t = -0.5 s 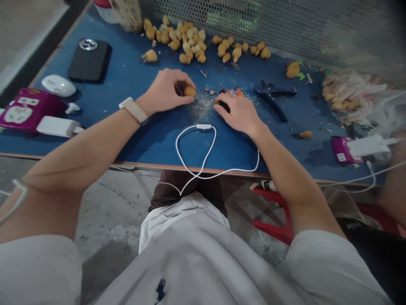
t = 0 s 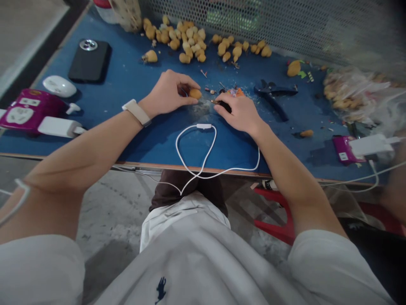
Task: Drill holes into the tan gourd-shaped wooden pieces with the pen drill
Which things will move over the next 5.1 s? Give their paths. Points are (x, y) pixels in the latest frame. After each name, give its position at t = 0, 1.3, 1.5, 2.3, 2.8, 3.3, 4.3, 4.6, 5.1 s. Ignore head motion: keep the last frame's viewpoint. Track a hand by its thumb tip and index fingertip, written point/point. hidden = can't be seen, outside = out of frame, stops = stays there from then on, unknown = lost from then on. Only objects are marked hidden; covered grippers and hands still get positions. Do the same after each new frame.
left hand: (204, 105)/(197, 89) (206, 102)/(196, 87) (205, 102)/(197, 91) (205, 105)/(198, 92) (205, 108)/(194, 95) (203, 108)/(191, 96) (204, 105)/(185, 88) stops

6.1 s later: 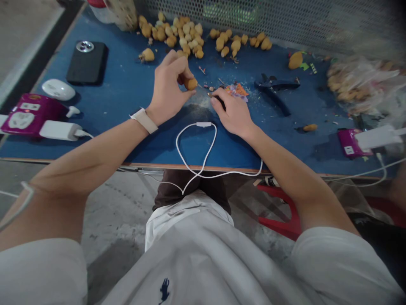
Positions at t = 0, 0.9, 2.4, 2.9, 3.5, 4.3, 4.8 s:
left hand: (208, 92)/(184, 83) (206, 90)/(186, 83) (202, 87)/(190, 83) (198, 92)/(187, 82) (203, 90)/(188, 79) (203, 88)/(190, 81) (193, 92)/(195, 82)

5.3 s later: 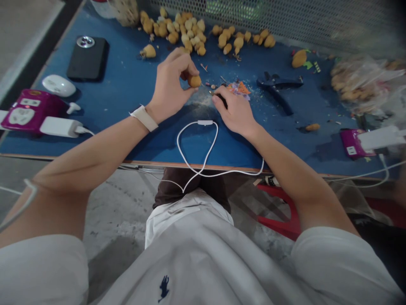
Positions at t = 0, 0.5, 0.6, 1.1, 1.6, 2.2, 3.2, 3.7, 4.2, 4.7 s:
left hand: (196, 86)/(196, 80) (198, 89)/(203, 78) (197, 89)/(203, 78) (204, 91)/(205, 76) (199, 91)/(207, 71) (202, 89)/(206, 72) (206, 89)/(200, 73) (201, 88)/(201, 76) (193, 88)/(202, 77) (192, 88)/(201, 75)

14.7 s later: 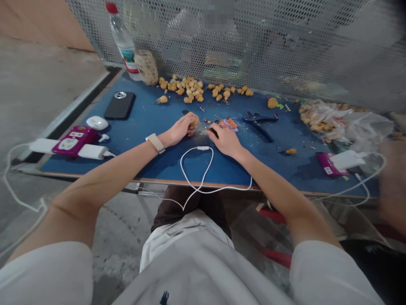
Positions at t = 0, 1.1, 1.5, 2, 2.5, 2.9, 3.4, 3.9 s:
left hand: (196, 119)/(194, 122) (198, 119)/(195, 122) (199, 119)/(195, 122) (196, 119)/(194, 123) (190, 122)/(192, 116) (195, 129)/(196, 119) (195, 133)/(197, 127) (196, 133)/(197, 127)

